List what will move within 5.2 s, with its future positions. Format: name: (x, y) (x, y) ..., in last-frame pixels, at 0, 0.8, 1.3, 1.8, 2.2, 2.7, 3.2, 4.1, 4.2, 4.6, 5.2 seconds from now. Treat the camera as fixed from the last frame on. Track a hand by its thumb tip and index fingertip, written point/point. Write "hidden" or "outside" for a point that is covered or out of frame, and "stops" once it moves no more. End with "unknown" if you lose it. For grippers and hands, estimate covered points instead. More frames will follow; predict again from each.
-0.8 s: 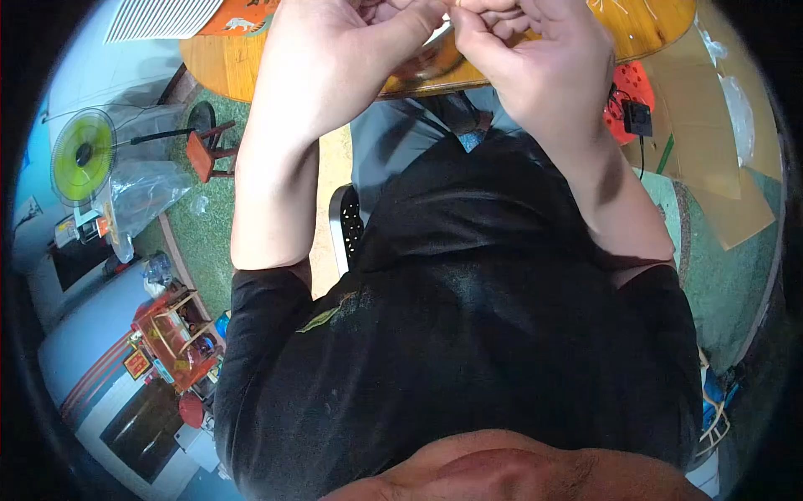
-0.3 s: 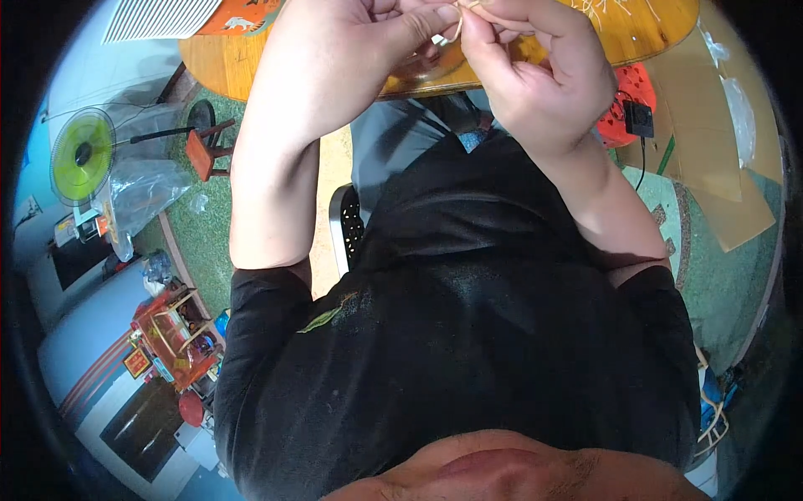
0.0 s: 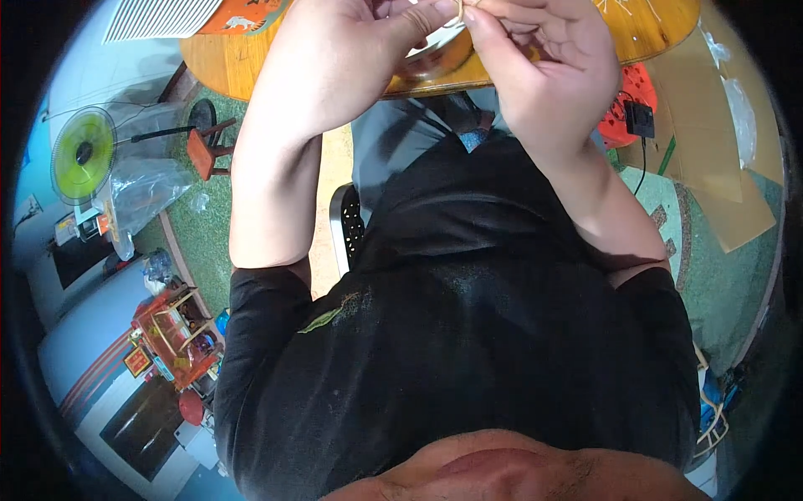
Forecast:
orange paper bucket with white interior: (427, 48) (425, 30) outside outside (336, 3) outside (323, 21) (331, 19) (331, 19) (331, 19) (366, 28)
beige string handle: (460, 11) (474, 57) (464, 97) (471, 121) (511, 56) (482, 32) (441, 5) (467, 16) (462, 19) (438, 48) (465, 16)
left hand: (455, 6)/(456, 10) (424, 16)/(421, 11) (446, 58)/(456, 34) (393, 61)/(391, 54) (268, 51)/(269, 44) (374, 47)/(358, 22) (375, 78)/(347, 38) (418, 46)/(408, 22) (421, 48)/(419, 27) (410, 51)/(407, 47) (392, 9)/(401, 5)
right hand: (473, 17)/outside (524, 91)/(520, 37) (461, 147)/(459, 144) (556, 232)/(552, 220) (636, 112)/(639, 108) unknown

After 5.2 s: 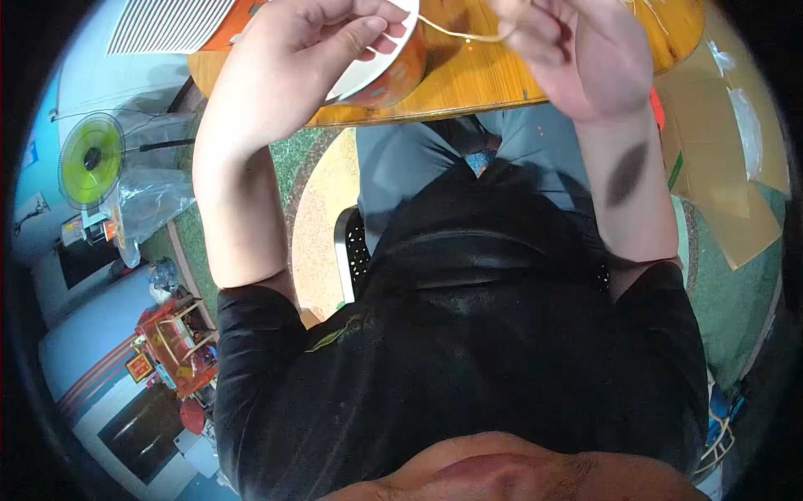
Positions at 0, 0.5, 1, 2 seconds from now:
orange paper bucket with white interior: (364, 50) (390, 51) (394, 54) (409, 56)
beige string handle: (469, 36) (442, 18) (444, 27) (470, 28)
left hand: (392, 29)/(402, 24) (401, 43)/(413, 15) (409, 38)/(415, 13) (427, 39)/(449, 16)
right hand: outside (462, 29)/(473, 24) (457, 34)/(468, 30) (461, 37)/(466, 31)

